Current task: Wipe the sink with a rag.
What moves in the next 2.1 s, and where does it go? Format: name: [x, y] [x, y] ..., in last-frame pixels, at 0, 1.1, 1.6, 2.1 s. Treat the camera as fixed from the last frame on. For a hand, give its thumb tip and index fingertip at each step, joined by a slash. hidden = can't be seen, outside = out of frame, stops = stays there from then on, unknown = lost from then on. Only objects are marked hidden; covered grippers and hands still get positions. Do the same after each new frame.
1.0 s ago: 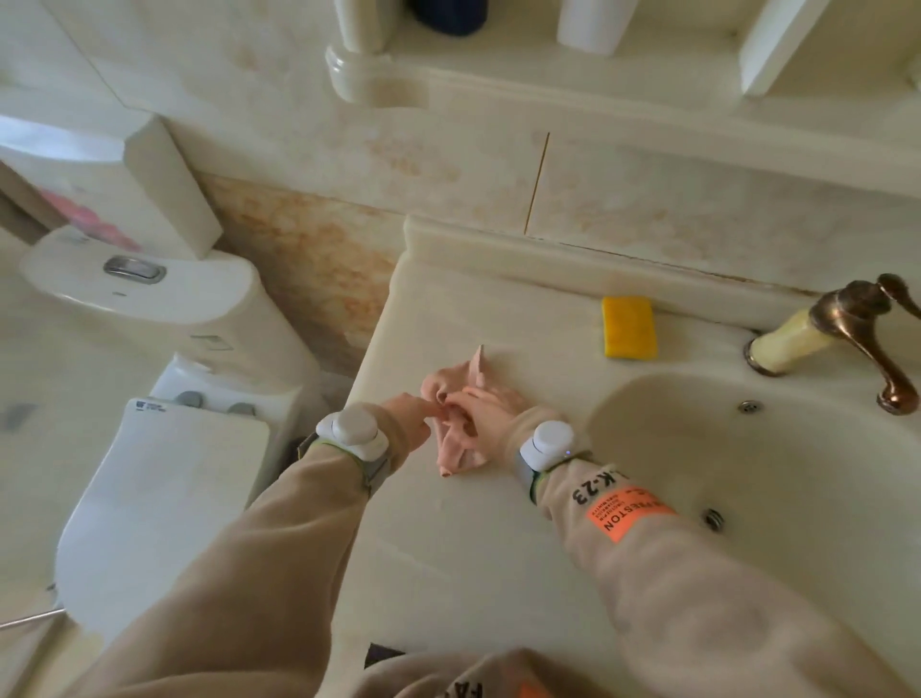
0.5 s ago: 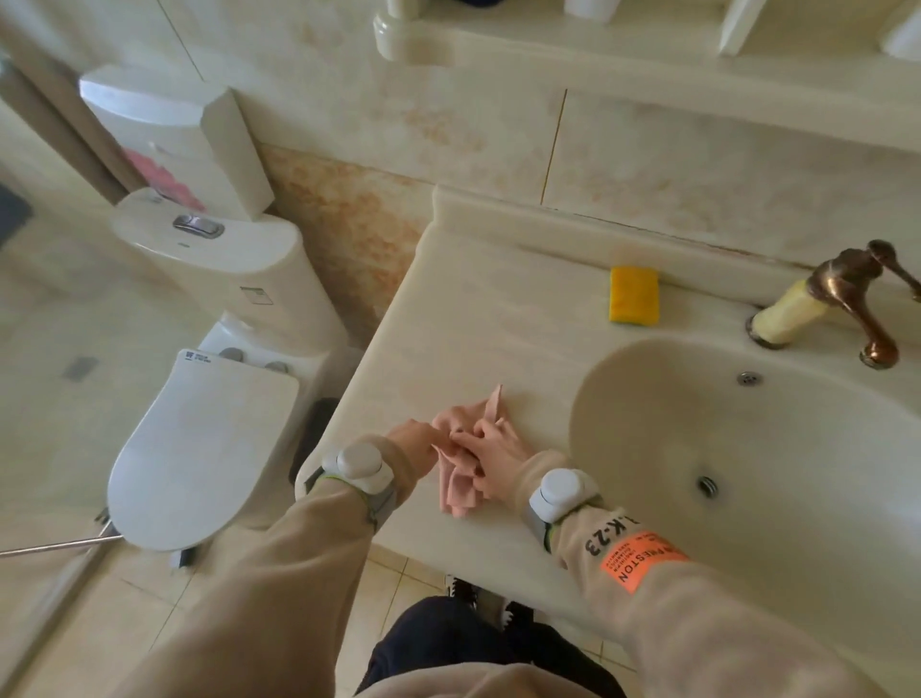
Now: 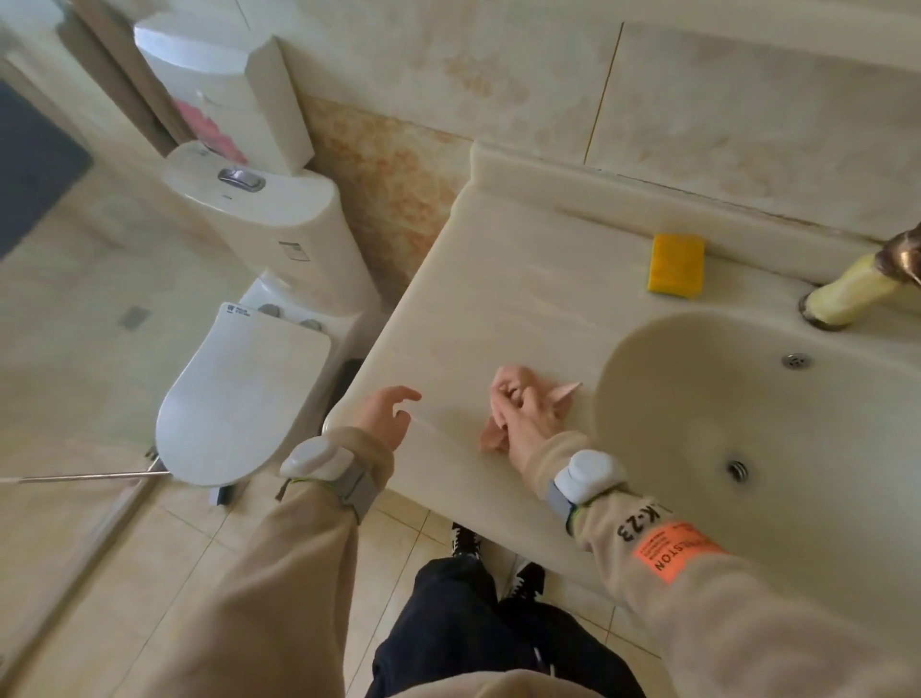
pink rag: [524, 407] [522, 242] [471, 272] [603, 275]
left hand: [401, 410]/[420, 393] [443, 280]/[456, 274] [466, 276]/[475, 286] [506, 268]/[519, 276]
right hand: [509, 425]/[492, 388] [507, 259]/[508, 228] [471, 288]/[461, 289] [616, 282]/[618, 255]

